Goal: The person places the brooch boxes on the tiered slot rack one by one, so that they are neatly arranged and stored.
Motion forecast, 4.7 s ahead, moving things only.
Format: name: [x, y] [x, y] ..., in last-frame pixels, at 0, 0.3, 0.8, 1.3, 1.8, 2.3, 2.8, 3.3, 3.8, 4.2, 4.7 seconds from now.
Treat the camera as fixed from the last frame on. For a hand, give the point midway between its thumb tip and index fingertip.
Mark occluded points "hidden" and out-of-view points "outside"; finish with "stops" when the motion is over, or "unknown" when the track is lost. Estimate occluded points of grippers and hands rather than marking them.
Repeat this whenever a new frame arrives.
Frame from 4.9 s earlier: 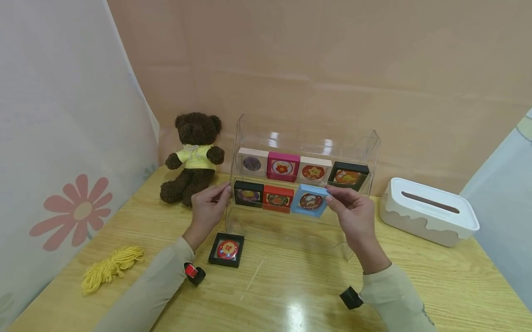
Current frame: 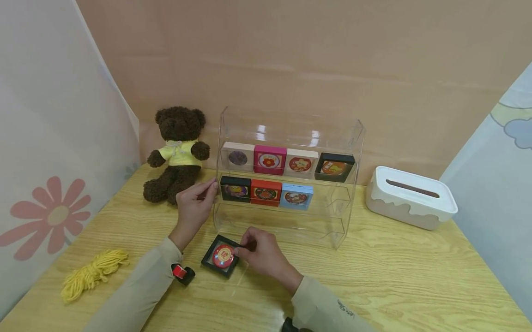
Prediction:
black brooch box with red badge: [223, 256] [224, 256] [228, 255] [245, 236] [277, 214] [307, 198] [335, 182] [338, 183] [337, 188] [331, 193] hidden
right hand: [239, 253] [239, 249] [240, 246] [259, 226] [296, 204] [330, 190] [360, 176] [364, 176] [359, 182] [355, 187] unknown

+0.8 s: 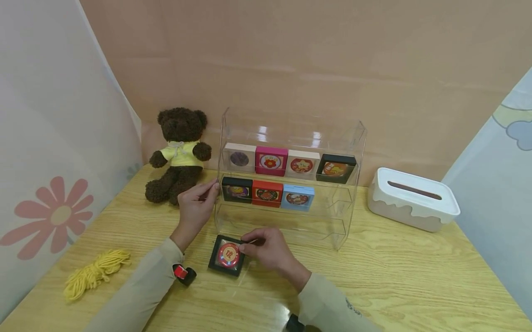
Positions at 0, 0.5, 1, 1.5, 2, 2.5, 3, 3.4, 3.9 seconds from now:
black brooch box with red badge: [229, 255] [246, 237] [278, 214] [308, 199] [336, 183] [340, 184] [338, 190] [333, 194] hidden
right hand: [241, 246] [261, 227] [297, 205] [331, 191] [362, 178] [365, 178] [361, 183] [356, 189] unknown

